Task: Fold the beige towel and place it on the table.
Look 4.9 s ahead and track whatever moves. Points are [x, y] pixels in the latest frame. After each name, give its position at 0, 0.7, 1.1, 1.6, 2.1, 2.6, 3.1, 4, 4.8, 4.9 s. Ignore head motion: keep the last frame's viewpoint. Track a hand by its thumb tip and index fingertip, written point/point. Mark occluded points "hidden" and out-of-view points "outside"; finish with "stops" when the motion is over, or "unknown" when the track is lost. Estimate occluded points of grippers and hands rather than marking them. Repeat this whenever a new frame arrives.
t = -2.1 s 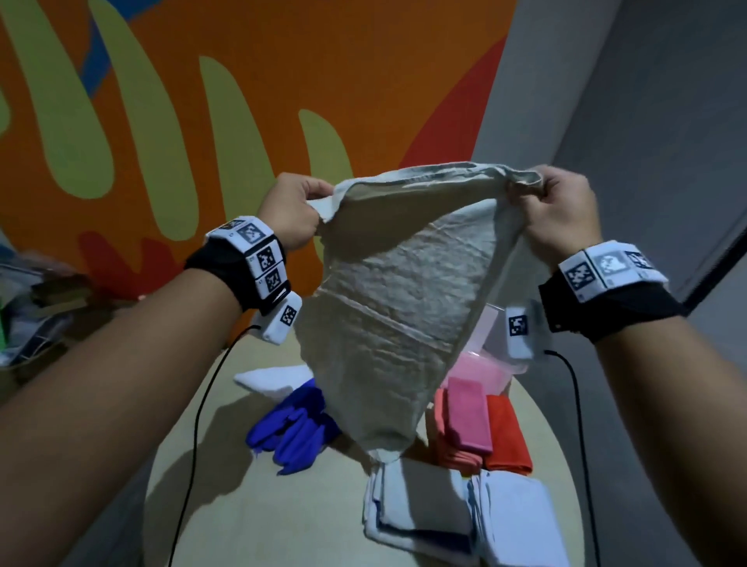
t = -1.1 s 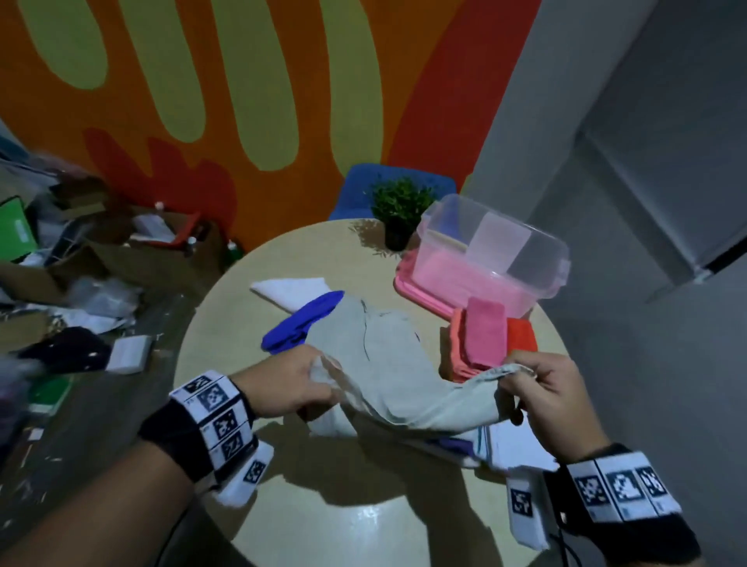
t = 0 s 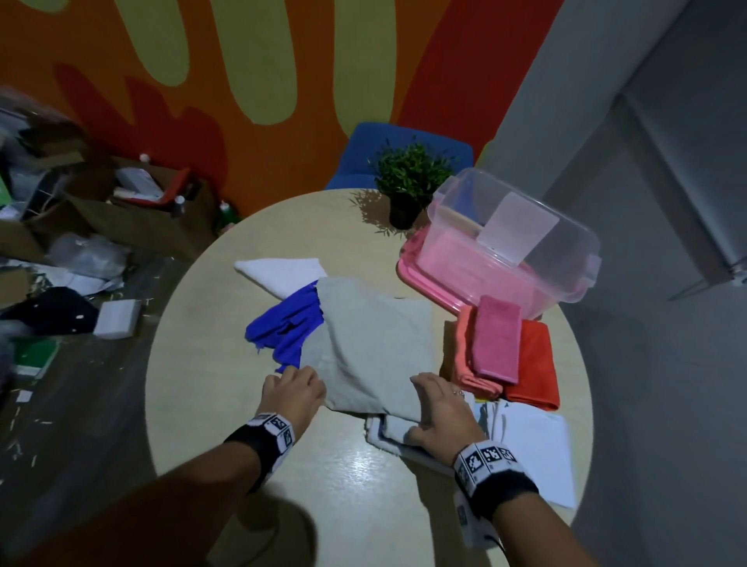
beige towel: [371, 347] [384, 321] [327, 408] [306, 438] [292, 445] [315, 437] [298, 467] [315, 455] [303, 423] [300, 421]
left hand: [313, 420]/[314, 408] [287, 276]/[300, 271] [263, 277]/[269, 274] [235, 470]/[227, 470] [240, 412]/[232, 420] [306, 397]/[317, 383] [302, 436]/[306, 412] [296, 482]/[317, 465] [277, 419]/[264, 438] [277, 421]/[270, 436]
right hand: [413, 431]/[414, 380] [475, 289]/[472, 280] [455, 310]/[447, 304] [378, 462]/[369, 481] [377, 391]/[375, 381] [360, 455]/[370, 467] [342, 446]/[346, 432] [327, 489]/[323, 492] [350, 416]/[339, 398] [348, 412]/[333, 393]

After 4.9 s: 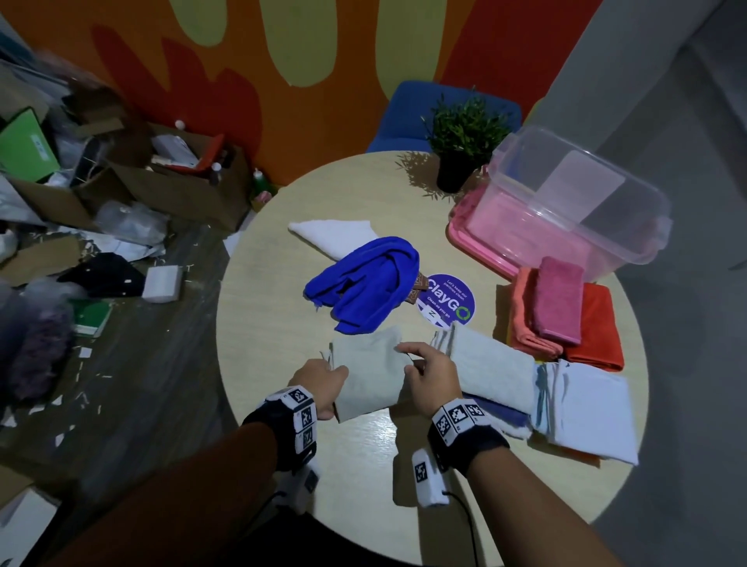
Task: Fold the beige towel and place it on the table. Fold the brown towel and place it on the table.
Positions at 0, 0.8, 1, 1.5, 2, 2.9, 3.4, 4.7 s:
beige towel: [370, 372] [372, 391] [419, 372] [633, 408] [640, 406] [665, 429] stops
brown paisley towel: [418, 288] [418, 288] [418, 288] [418, 288] [418, 288] [419, 321] [404, 357] [428, 336]
blue towel: [364, 283] [364, 283] [364, 283] [364, 283] [364, 283] [384, 278] [400, 300] [470, 298]
left hand: [343, 373]/[336, 386] [356, 392]/[341, 342] [406, 364]/[377, 323] [557, 396]/[553, 358] [539, 374]/[546, 363] [409, 284]/[402, 296] [408, 315]/[412, 284] [407, 274]/[432, 264]
right hand: [411, 366]/[397, 348] [377, 389]/[396, 361] [420, 383]/[420, 348] [640, 405]/[644, 379] [556, 390]/[583, 378] [537, 353]/[552, 334] [453, 311]/[439, 292] [482, 316]/[483, 310]

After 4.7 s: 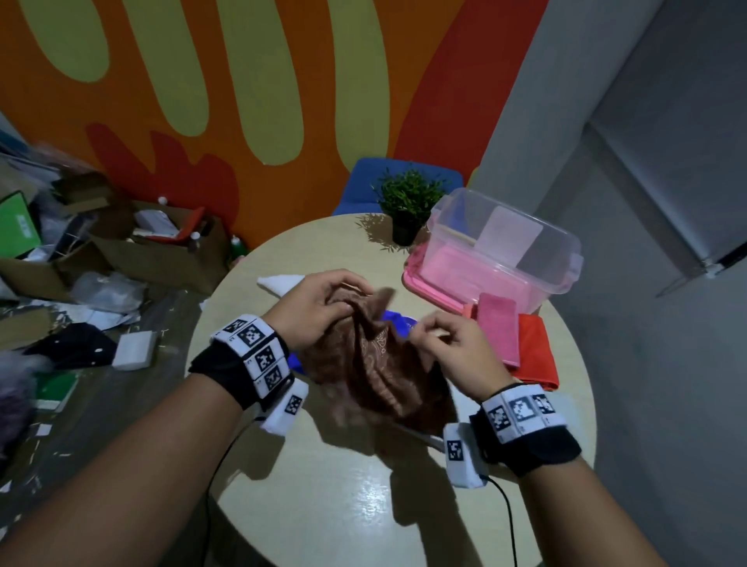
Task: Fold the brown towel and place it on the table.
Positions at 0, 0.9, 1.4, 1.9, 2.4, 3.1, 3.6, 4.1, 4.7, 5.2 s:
brown paisley towel: [376, 365] [395, 319] [408, 334] [383, 343] [399, 333] [399, 337] [400, 301] [344, 356] [327, 457] [332, 451]
left hand: [348, 308]/[367, 298] [312, 218]/[323, 216] [338, 255]/[367, 293] [369, 287]/[386, 291] [356, 288]/[362, 281] [340, 282]/[349, 258] [327, 242]/[315, 274] [280, 331]/[283, 336] [290, 403]/[292, 393] [316, 482]/[313, 479]
right hand: [410, 337]/[409, 332] [504, 245]/[499, 244] [501, 275]/[451, 291] [433, 351]/[420, 350] [474, 307]/[460, 309] [467, 311]/[472, 286] [476, 290]/[478, 290] [423, 369]/[413, 371] [408, 434]/[408, 429] [377, 497]/[372, 481]

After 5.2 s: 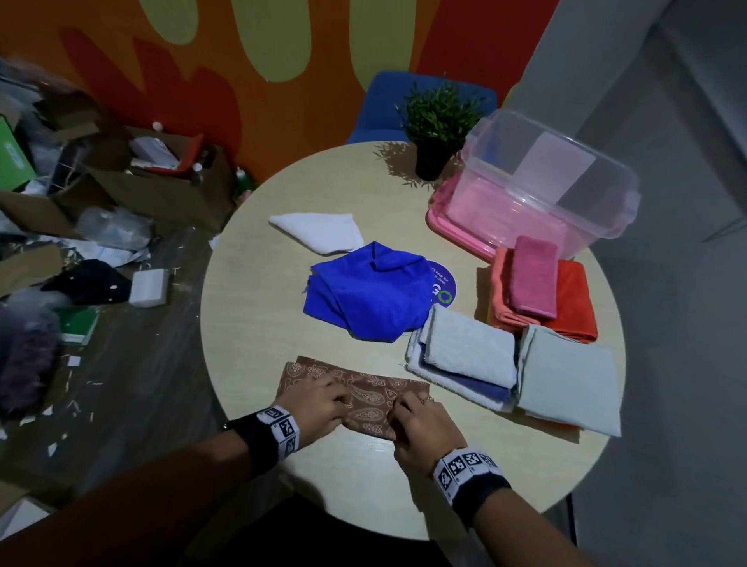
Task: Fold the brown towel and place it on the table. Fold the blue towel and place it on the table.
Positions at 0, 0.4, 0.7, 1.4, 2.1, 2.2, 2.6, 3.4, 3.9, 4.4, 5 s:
brown paisley towel: [356, 397] [410, 398] [454, 377] [582, 373] [572, 360] [572, 359] [605, 395] stops
blue towel: [370, 292] [370, 292] [370, 292] [370, 292] [375, 285] [371, 289] [405, 290] [418, 309] [444, 350] [413, 379] [398, 305]
left hand: [341, 427]/[337, 423] [401, 400]/[399, 398] [435, 359]/[448, 357] [523, 363]/[525, 344] [385, 335]/[384, 303] [379, 331]/[377, 311] [392, 254]/[399, 268] [400, 264]/[421, 254] [425, 330]/[438, 316] [383, 386]/[392, 339] [388, 278]/[406, 242]
right hand: [401, 441]/[395, 426] [451, 329]/[448, 308] [475, 313]/[464, 298] [578, 372]/[580, 363] [529, 358]/[567, 340] [533, 357]/[578, 342] [488, 325]/[494, 306] [454, 289]/[459, 272] [427, 288]/[430, 302] [433, 375]/[436, 368] [443, 354]/[445, 327]

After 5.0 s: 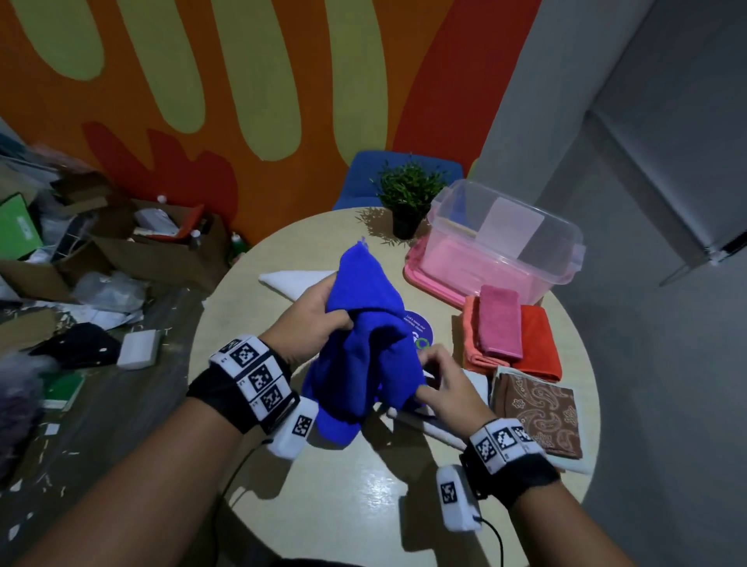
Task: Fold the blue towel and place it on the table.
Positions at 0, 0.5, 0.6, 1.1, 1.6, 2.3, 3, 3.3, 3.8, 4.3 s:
blue towel: [364, 345] [374, 278] [385, 259] [417, 275] [419, 268] [424, 205] [435, 157] [433, 176] [386, 237] [328, 278]
left hand: [355, 321]/[370, 290] [315, 161]/[322, 166] [306, 138]/[313, 147] [402, 243]/[404, 223] [375, 231]/[379, 216] [327, 123]/[338, 129] [308, 78]/[313, 58] [301, 83]/[318, 71] [272, 170]/[285, 169] [247, 250]/[253, 255]
right hand: [411, 392]/[412, 367] [454, 300]/[446, 290] [461, 267]/[453, 254] [456, 226]/[453, 225] [502, 214]/[458, 222] [554, 167]/[579, 142] [571, 115]/[583, 77] [568, 116]/[577, 94] [493, 208]/[491, 196] [425, 294]/[418, 296]

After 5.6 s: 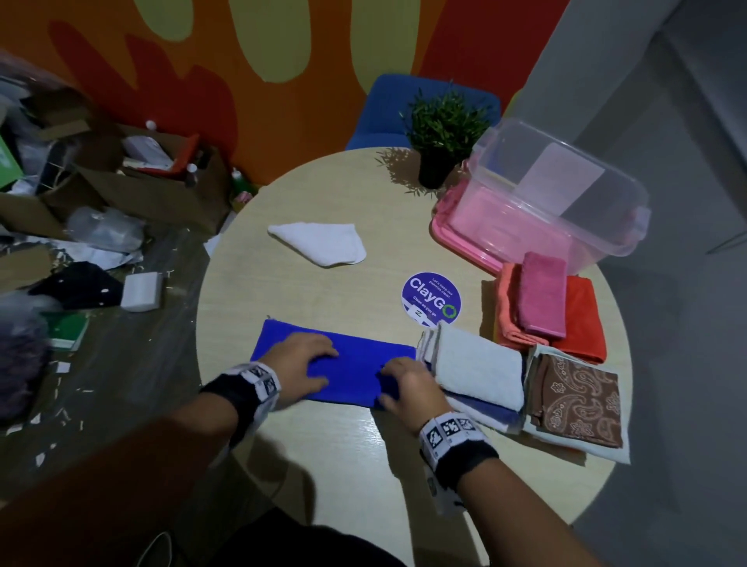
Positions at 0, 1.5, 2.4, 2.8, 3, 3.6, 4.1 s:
blue towel: [341, 366] [382, 446] [393, 448] [415, 457] [411, 457] [394, 441] [436, 444]
left hand: [324, 380]/[335, 354] [354, 405]/[346, 406] [392, 408]/[383, 408] [407, 422]/[422, 414] [441, 413]/[412, 388] [373, 398]/[392, 396] [365, 397]/[372, 387]
right hand: [384, 389]/[382, 366] [412, 455]/[422, 427] [420, 409]/[412, 428] [436, 431]/[437, 426] [436, 419]/[418, 421] [412, 442]/[421, 428] [512, 449]/[505, 450]

